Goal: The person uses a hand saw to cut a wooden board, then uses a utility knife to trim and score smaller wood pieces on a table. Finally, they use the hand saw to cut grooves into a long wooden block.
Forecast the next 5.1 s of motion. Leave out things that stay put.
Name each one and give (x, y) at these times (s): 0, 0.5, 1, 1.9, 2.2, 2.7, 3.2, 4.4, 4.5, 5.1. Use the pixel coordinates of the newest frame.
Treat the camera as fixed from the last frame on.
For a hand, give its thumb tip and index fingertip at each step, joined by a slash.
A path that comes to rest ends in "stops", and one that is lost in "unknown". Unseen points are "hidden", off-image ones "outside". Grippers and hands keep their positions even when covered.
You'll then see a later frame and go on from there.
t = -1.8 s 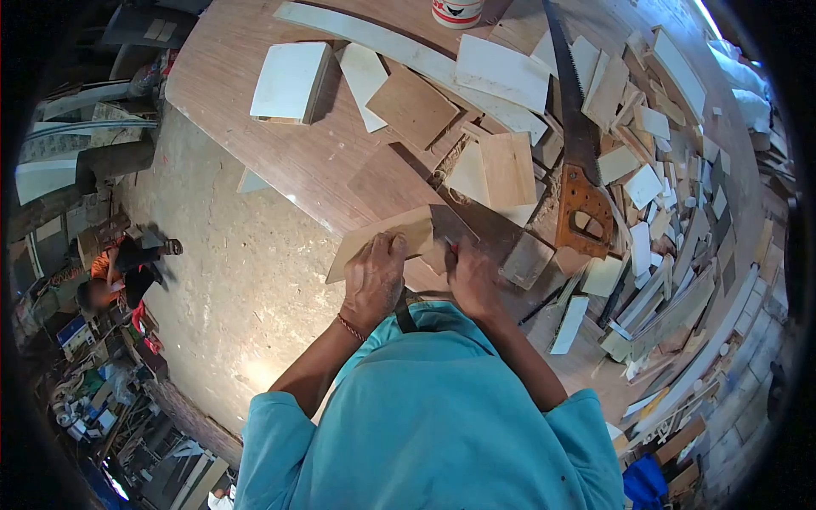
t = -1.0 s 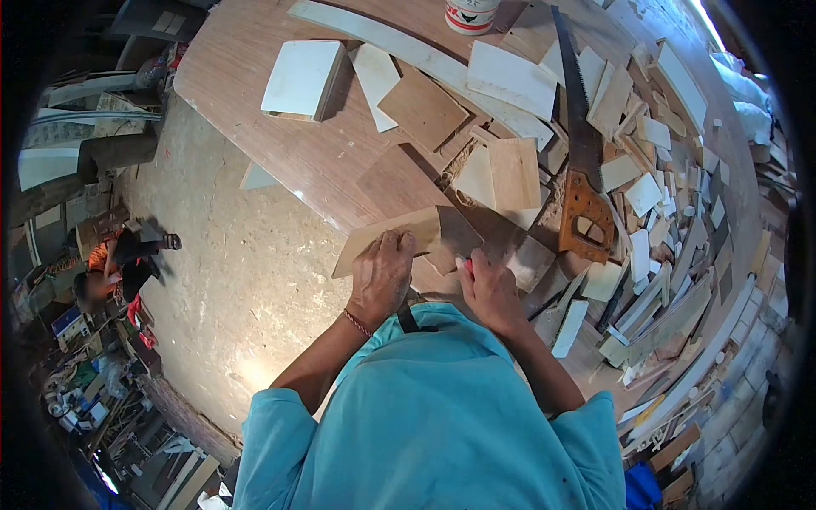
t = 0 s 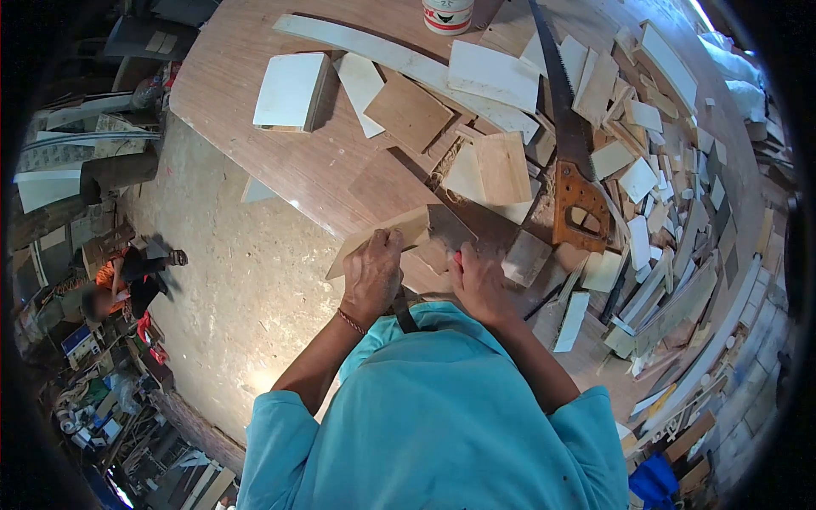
red utility knife: (456, 258) (450, 234) (451, 255) (452, 243) (454, 240) (450, 241) (457, 255) (447, 230) (446, 227) (457, 242)
left hand: (390, 258)/(395, 235) (392, 259)/(397, 239) (389, 252)/(395, 232) (389, 247)/(396, 234) (390, 250)/(395, 234) (392, 245)/(397, 231) (390, 253)/(395, 235) (392, 257)/(398, 236) (393, 259)/(399, 239) (400, 271)/(411, 233)
right hand: (451, 258)/(461, 259) (449, 237)/(456, 240) (445, 259)/(457, 259) (450, 248)/(457, 251) (451, 242)/(458, 245) (447, 244)/(453, 248) (453, 254)/(462, 253) (448, 228)/(452, 232) (449, 228)/(454, 233) (433, 229)/(436, 234)

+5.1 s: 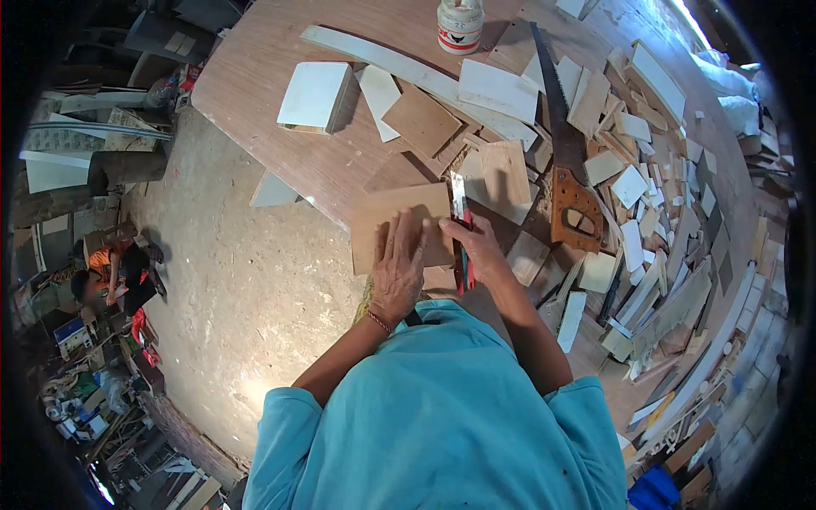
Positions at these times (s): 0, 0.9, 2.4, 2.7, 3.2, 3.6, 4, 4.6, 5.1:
thin square plywood piece: (402, 227) (407, 217) (396, 240) (388, 236) (385, 226) (385, 223) (386, 225) (387, 225) (397, 223)
red utility knife: (464, 232) (483, 213) (461, 244) (457, 240) (452, 240) (447, 229) (449, 224) (450, 227) (449, 245)
left hand: (411, 258)/(424, 220) (408, 235)/(369, 174) (412, 267)/(412, 234) (402, 253)/(403, 231) (395, 246)/(398, 226) (394, 243)/(398, 228) stops
right hand: (443, 220)/(445, 226) (454, 214)/(462, 211) (442, 238)/(449, 241) (450, 244)/(462, 242) (450, 245)/(457, 243) (445, 233)/(453, 234) (447, 228)/(453, 228) (451, 228)/(456, 233) (446, 251)/(457, 254)

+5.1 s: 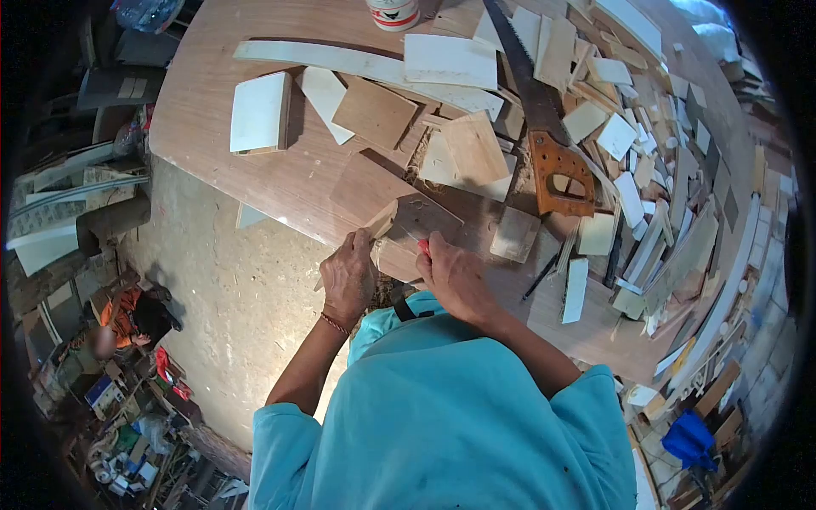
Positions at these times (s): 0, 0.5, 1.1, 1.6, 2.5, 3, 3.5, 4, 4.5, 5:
red utility knife: (425, 246) (421, 239) (418, 234) stops
right hand: (422, 254)/(435, 254) (421, 247)/(434, 248) (416, 242)/(430, 242) (420, 241)/(432, 240) (416, 237)/(427, 233) (419, 240)/(430, 237) (415, 234)/(426, 229) (422, 231)/(430, 226) (421, 231)/(430, 231) (418, 239)/(427, 235)

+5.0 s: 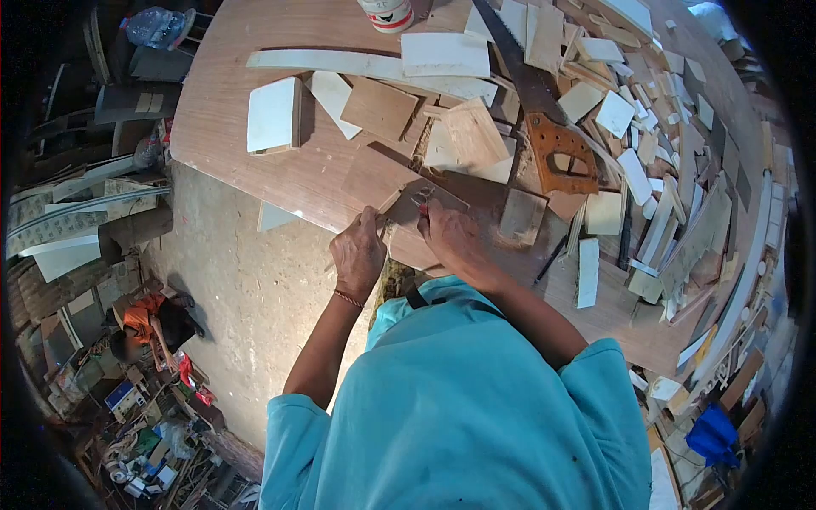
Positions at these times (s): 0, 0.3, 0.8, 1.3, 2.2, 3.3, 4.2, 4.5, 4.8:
thin square plywood piece: (372, 219) (373, 218) (376, 219) (355, 226) (362, 243) (372, 211) (375, 215) (375, 191) (366, 182)
red utility knife: (425, 210) (424, 209) (429, 206) (439, 192) (431, 168) (443, 175) (452, 177) (452, 152) (441, 146)
left hand: (372, 225)/(374, 216) (372, 226)/(373, 215) (373, 228)/(373, 221) (373, 249)/(376, 226) (385, 278)/(391, 248) (373, 234)/(321, 202) (336, 212)/(336, 205) (340, 212)/(344, 213) (337, 210)/(341, 207)
right hand: (424, 220)/(433, 218) (423, 218)/(433, 216) (431, 212)/(437, 212) (424, 172)/(412, 184) (409, 187)/(423, 186) (421, 197)/(430, 186) (424, 190)/(427, 172) (424, 152)/(426, 139) (403, 154)/(416, 139)

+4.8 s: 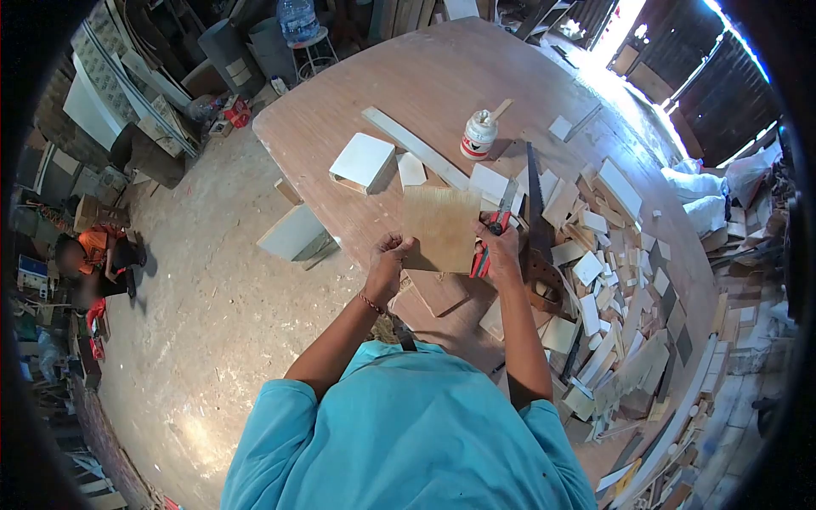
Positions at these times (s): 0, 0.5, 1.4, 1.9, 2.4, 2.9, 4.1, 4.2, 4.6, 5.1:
thin square plywood piece: (440, 229) (442, 235) (411, 268) (412, 262) stops
red utility knife: (493, 229) (491, 244) (456, 288) (445, 285) (447, 281) stops
left hand: (410, 237)/(411, 238) (410, 242)/(399, 225) (412, 288)/(417, 275) (413, 267)/(419, 260) stops
right hand: (473, 223)/(480, 220) (471, 232)/(481, 233) (449, 293)/(458, 289) (443, 290)/(446, 294) (448, 289)/(451, 292) (447, 286)/(446, 293) (452, 287)/(459, 287) (451, 286)/(458, 287) stops

